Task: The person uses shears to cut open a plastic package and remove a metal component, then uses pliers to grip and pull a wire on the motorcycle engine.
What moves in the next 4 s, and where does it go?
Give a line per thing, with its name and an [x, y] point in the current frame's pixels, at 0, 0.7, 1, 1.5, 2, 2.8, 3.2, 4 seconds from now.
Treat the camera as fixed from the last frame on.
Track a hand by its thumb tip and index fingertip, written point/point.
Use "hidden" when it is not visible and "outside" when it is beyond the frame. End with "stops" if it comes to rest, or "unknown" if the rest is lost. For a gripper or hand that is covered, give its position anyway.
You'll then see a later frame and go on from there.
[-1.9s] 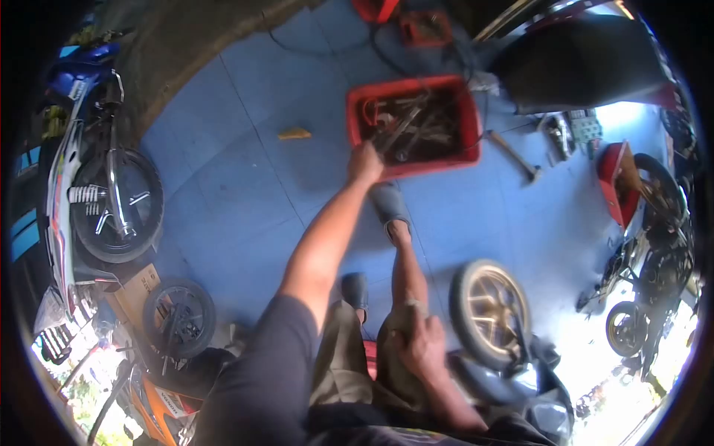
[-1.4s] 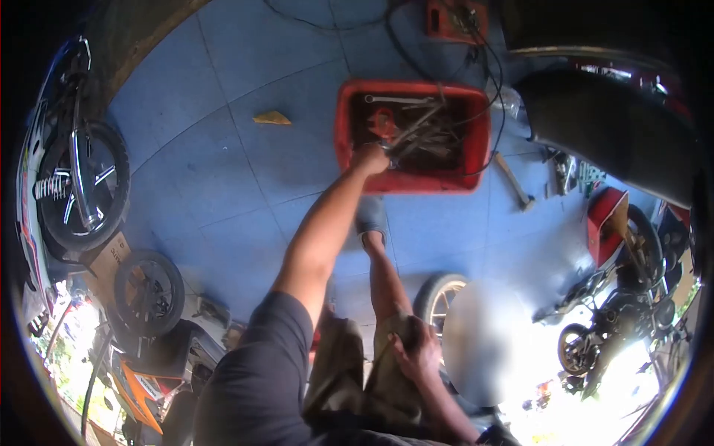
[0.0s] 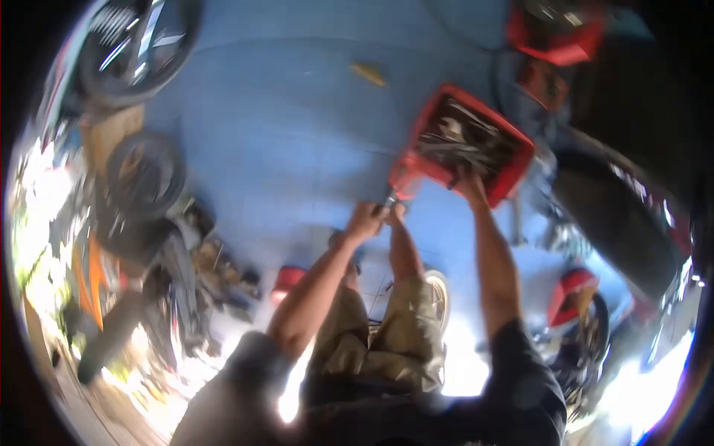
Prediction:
orange-handled shears: [400, 182] [275, 279] [238, 308] [191, 353] [217, 296] [216, 313] [211, 321] [215, 303]
left hand: [386, 211]/[380, 220] [261, 358]/[269, 355] [256, 382]/[263, 381] [231, 394]/[235, 392] [256, 336]/[258, 332] [249, 297]/[249, 292] [234, 304]/[233, 300] [236, 313]/[236, 313]
right hand: [458, 167]/[457, 164] [289, 344]/[294, 326] [229, 332]/[237, 321] [194, 372]/[194, 364] [216, 309]/[216, 305] [216, 326]/[211, 322] [214, 332]/[211, 330] [214, 315]/[209, 312]

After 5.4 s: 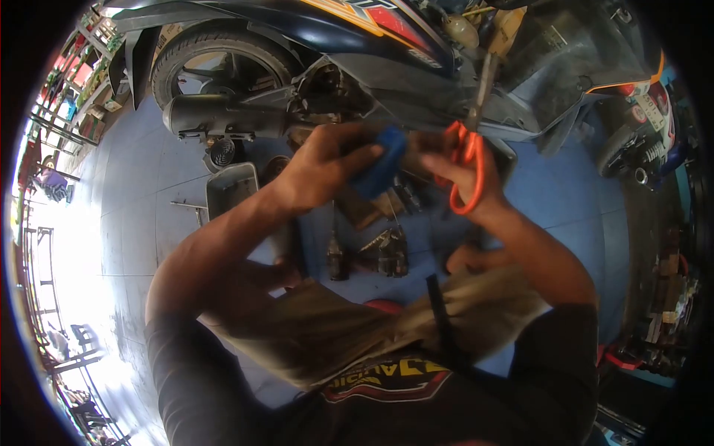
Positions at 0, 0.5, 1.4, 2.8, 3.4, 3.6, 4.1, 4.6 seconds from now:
orange-handled shears: [470, 136] [465, 136] [457, 152] [439, 207] [435, 206] [434, 210] [428, 215] [432, 196]
blue plastic package: [382, 162] [400, 160] [417, 210] [368, 155] [368, 160] [368, 162] [379, 186] [393, 224]
orange and white label card: hidden hidden [420, 216] [370, 157] [370, 161] [370, 163] [383, 188] [397, 228]
left hand: [380, 151]/[382, 147] [399, 156]/[406, 143] [419, 217]/[420, 167] [375, 161]/[372, 159] [372, 166]/[371, 162] [370, 168]/[370, 163] [386, 194]/[384, 179] [397, 227]/[398, 205]
right hand: [421, 156]/[436, 154] [418, 159]/[439, 154] [428, 186]/[444, 174] [445, 246]/[435, 223] [438, 245]/[432, 225] [427, 233]/[435, 232] [415, 228]/[422, 228] [423, 207]/[421, 216]

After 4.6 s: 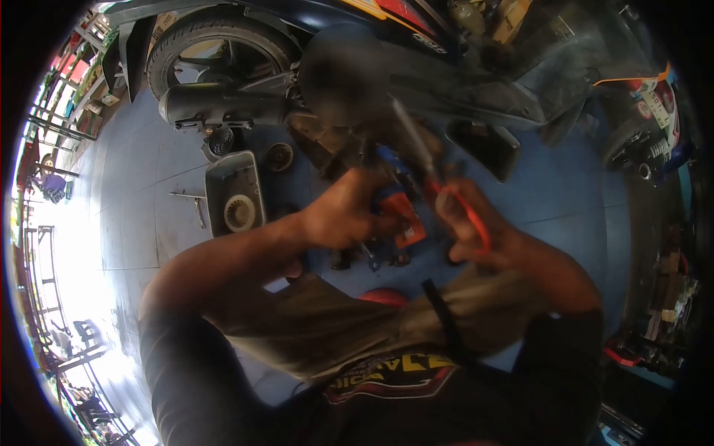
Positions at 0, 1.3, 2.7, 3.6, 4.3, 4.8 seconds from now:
orange-handled shears: [440, 185] [426, 225] stops
blue plastic package: [397, 214] [366, 147] [382, 137] [368, 131] [376, 131] [368, 123]
orange and white label card: [402, 219] hidden [393, 145] [386, 135] [389, 135] [392, 132]
left hand: [402, 217]/[402, 194] [368, 134]/[365, 149] [360, 120]/[364, 123] [345, 109]/[340, 119] [347, 111]/[346, 114] [369, 125]/[365, 116]
right hand: [430, 197]/[426, 206] [377, 172]/[381, 162] [405, 131]/[393, 135] [409, 136]/[406, 128] [414, 138]/[401, 123] [409, 142]/[393, 132]

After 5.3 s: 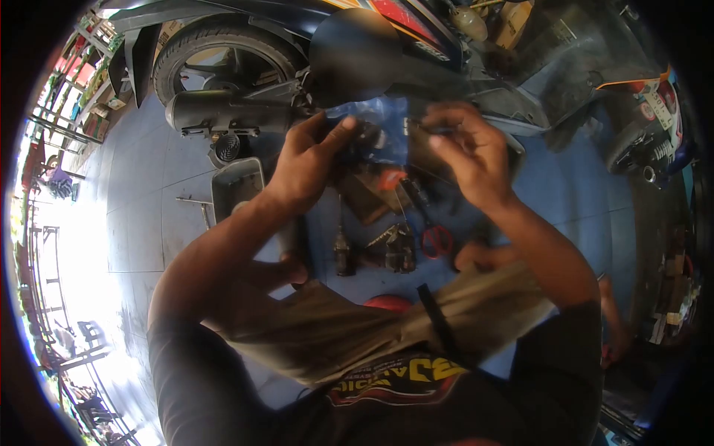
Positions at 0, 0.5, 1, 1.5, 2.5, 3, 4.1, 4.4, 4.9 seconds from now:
blue plastic package: [370, 129] [381, 129] [388, 141] [378, 141] [246, 193] [229, 188] [235, 191] stops
small black and metal component: [368, 136] [379, 132] [388, 146] [390, 152] [469, 153] [388, 200] [341, 195] [348, 186] [370, 200]
left hand: [351, 119]/[360, 122] [363, 117]/[373, 116] [371, 130]/[376, 129] [367, 139]/[371, 132] [236, 183]/[235, 184] [227, 190]/[219, 184] [316, 198]/[319, 181] [326, 186]/[326, 178] [327, 153]/[323, 139]
right hand: [433, 141]/[425, 126] [428, 145]/[418, 133] [415, 157]/[409, 141] [399, 168]/[394, 139] [486, 147]/[452, 148] [389, 199]/[384, 200] [359, 184]/[339, 196] [361, 177]/[336, 185] [361, 198]/[371, 194]

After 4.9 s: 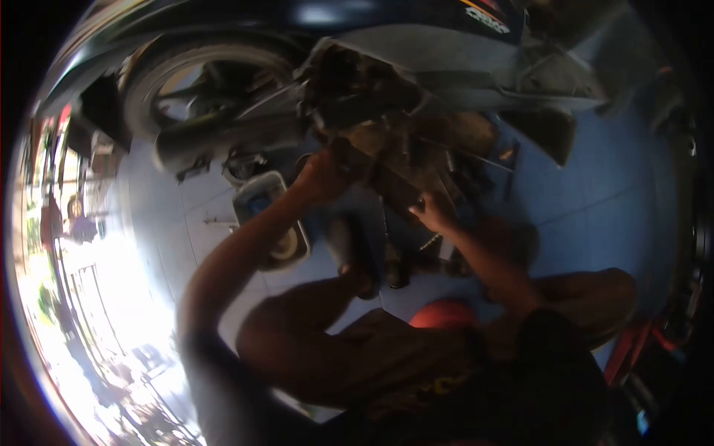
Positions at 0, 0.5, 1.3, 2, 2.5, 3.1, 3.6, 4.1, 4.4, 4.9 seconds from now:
orange-handled shears: [489, 229] [489, 229] [496, 221] [401, 172] [401, 161] [403, 159] [413, 149] [412, 153] stops
small black and metal component: [417, 205] [405, 195] hidden hidden hidden hidden hidden hidden hidden hidden
left hand: [359, 172]/[350, 151] [377, 125]/[380, 121] [348, 129]/[357, 119] [340, 124]/[352, 116] [355, 128]/[355, 114] stops
right hand: [406, 204]/[418, 197] [402, 202]/[411, 197] [495, 229]/[502, 214] [402, 182]/[413, 161] [392, 169]/[416, 148] [395, 170]/[417, 143] [406, 164]/[427, 134] [404, 164]/[427, 134] [401, 166]/[425, 141] [400, 171]/[424, 139]

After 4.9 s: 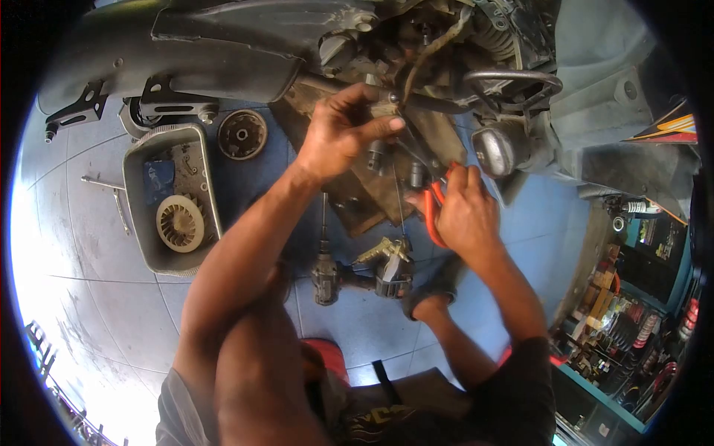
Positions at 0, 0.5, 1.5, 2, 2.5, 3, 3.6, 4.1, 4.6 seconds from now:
orange-handled shears: [435, 186] [434, 184] [435, 180] [439, 183] [435, 181] [427, 155] [429, 131] [429, 130] [446, 189]
left hand: [399, 123]/[396, 106] [403, 122]/[399, 105] [395, 124]/[399, 103] [392, 120]/[392, 99] [393, 121]/[393, 103] [389, 126]/[392, 110] [384, 112]/[386, 101] [389, 125]/[388, 100] [387, 125]/[391, 102]
right hand: [412, 200]/[455, 170] [411, 205]/[451, 165] [410, 197]/[457, 161] [415, 193]/[461, 164] [416, 192]/[446, 160] [401, 151]/[407, 147] [400, 132]/[409, 117] [399, 134]/[407, 117] [429, 197]/[466, 181]

